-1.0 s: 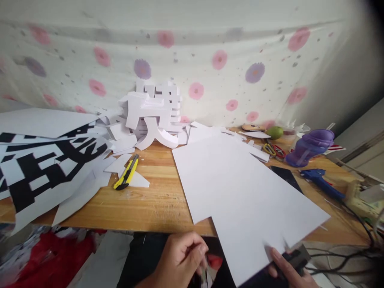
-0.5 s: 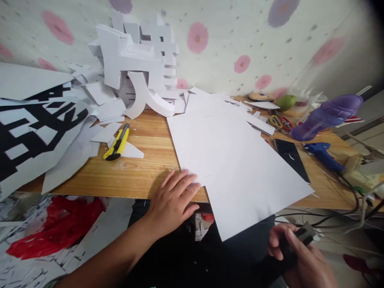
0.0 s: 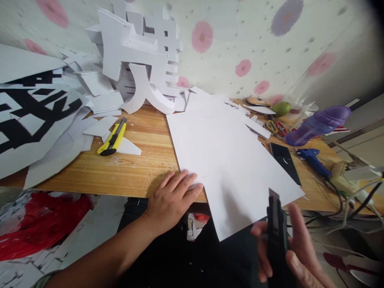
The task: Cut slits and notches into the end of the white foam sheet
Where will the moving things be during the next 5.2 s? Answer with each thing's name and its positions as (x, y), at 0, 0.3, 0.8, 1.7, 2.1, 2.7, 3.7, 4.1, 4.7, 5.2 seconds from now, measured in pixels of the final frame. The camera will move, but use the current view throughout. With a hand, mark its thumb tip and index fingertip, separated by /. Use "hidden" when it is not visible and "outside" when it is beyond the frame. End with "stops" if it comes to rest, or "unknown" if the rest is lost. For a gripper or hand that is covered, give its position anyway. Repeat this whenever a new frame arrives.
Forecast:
large white foam sheet: (229, 162) (226, 161) (224, 158) (225, 156) (226, 155) (226, 157) (230, 161) (229, 163) (231, 164) (231, 175)
black utility knife: (294, 238) (302, 227) (284, 201) (265, 201) (262, 204) (253, 208) (281, 251) outside (290, 230) (284, 219)
left hand: (191, 193)/(201, 186) (191, 193)/(201, 187) (189, 191)/(204, 184) (201, 193)/(209, 183) (200, 191)/(210, 181) (202, 189)/(210, 180) (199, 189)/(210, 181) (195, 191)/(211, 180) (228, 220)/(227, 222) (235, 248)/(232, 223)

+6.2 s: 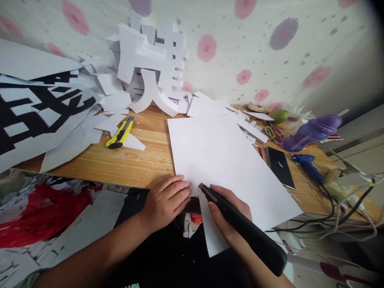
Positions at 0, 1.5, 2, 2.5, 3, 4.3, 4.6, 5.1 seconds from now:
large white foam sheet: (225, 170) (223, 169) (223, 168) (221, 157) (222, 157) stops
black utility knife: (241, 225) (229, 240) (279, 216) (233, 170) (234, 171) (236, 172) (237, 172) (240, 171)
right hand: (210, 202)/(209, 188) (206, 211)/(201, 196) (235, 202)/(232, 193) (215, 182)/(211, 178) (214, 182)/(210, 178) (216, 183)/(212, 180) (218, 183)/(212, 180) (222, 182)/(217, 180)

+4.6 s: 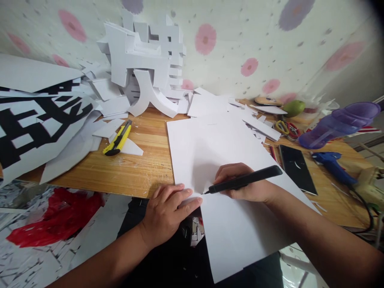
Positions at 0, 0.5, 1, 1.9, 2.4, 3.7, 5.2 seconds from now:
large white foam sheet: (229, 159) (230, 160) (231, 159) (229, 181) (231, 188) (229, 184) (217, 166)
black utility knife: (244, 179) (248, 178) (253, 176) (287, 264) (263, 255) (258, 243) (241, 216)
left hand: (189, 201)/(201, 200) (188, 200)/(201, 200) (189, 200)/(201, 200) (215, 227)/(219, 227) (215, 238)/(216, 221) (212, 232)/(214, 217) (181, 193)/(187, 192)
right hand: (222, 191)/(215, 188) (227, 190)/(221, 187) (231, 190)/(225, 186) (263, 235)/(257, 215) (259, 257)/(243, 236) (255, 241)/(242, 224) (202, 192)/(206, 185)

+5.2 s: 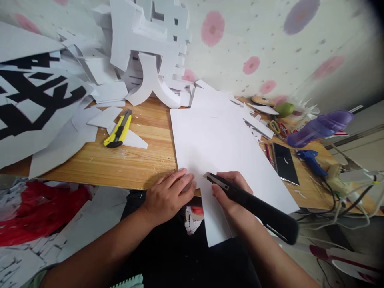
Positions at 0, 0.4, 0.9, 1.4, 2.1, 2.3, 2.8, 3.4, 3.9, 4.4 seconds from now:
large white foam sheet: (225, 162) (221, 160) (218, 158) (219, 164) (222, 164) (224, 159) (222, 153) stops
black utility knife: (251, 205) (239, 216) (233, 216) (233, 230) (281, 213) (259, 184) (240, 161) (240, 164) (240, 165) (241, 168)
right hand: (213, 185)/(217, 178) (209, 191)/(212, 184) (206, 192)/(207, 184) (205, 197)/(205, 189) (245, 202)/(238, 193) (228, 187)/(226, 176) (215, 173)/(213, 170) (215, 176)/(212, 172) (216, 176)/(212, 173) (216, 178)/(213, 175)

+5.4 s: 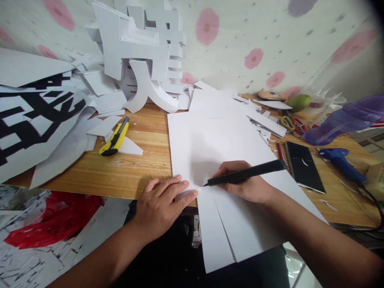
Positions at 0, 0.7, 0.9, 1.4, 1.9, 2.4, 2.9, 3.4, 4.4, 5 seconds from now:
large white foam sheet: (227, 157) (225, 159) (226, 160) (228, 166) (229, 168) (231, 169) (230, 174) (231, 175) (228, 164) (228, 164)
black utility knife: (246, 174) (253, 171) (256, 173) (281, 198) (262, 221) (254, 236) outside outside outside outside
small white foam strip: hidden hidden hidden hidden hidden hidden hidden hidden (234, 272) outside
left hand: (186, 195)/(196, 193) (185, 196)/(195, 194) (184, 195)/(195, 193) (191, 209)/(202, 196) (193, 203)/(204, 196) (193, 204)/(206, 197) (195, 201)/(204, 197) (191, 209)/(202, 202) (184, 260)/(205, 225) outside/(150, 278)
right hand: (217, 185)/(215, 183) (224, 185)/(223, 183) (228, 182)/(228, 178) (235, 188)/(237, 179) (224, 200)/(224, 189) (220, 206)/(219, 195) (257, 273)/(255, 258) (250, 261)/(251, 252) outside outside

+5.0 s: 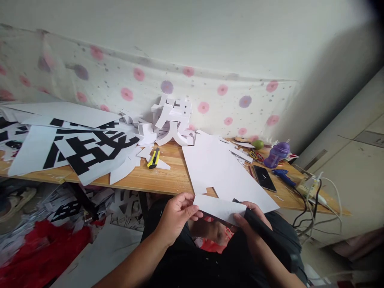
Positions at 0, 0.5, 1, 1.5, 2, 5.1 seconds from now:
large white foam sheet: (221, 174) (221, 174) (221, 174) (227, 176) (231, 178) (221, 183)
black utility knife: (265, 234) (258, 218) (252, 223) (248, 227) (247, 224) hidden
small white foam strip: (218, 210) (190, 204) (140, 157) stops
left hand: (201, 203)/(198, 203) (171, 198)/(170, 203) (134, 170)/(134, 164) (192, 189)/(195, 184) (203, 188)/(207, 190) (203, 166)/(205, 162)
right hand: (235, 213)/(240, 207) (238, 201)/(243, 197) unknown

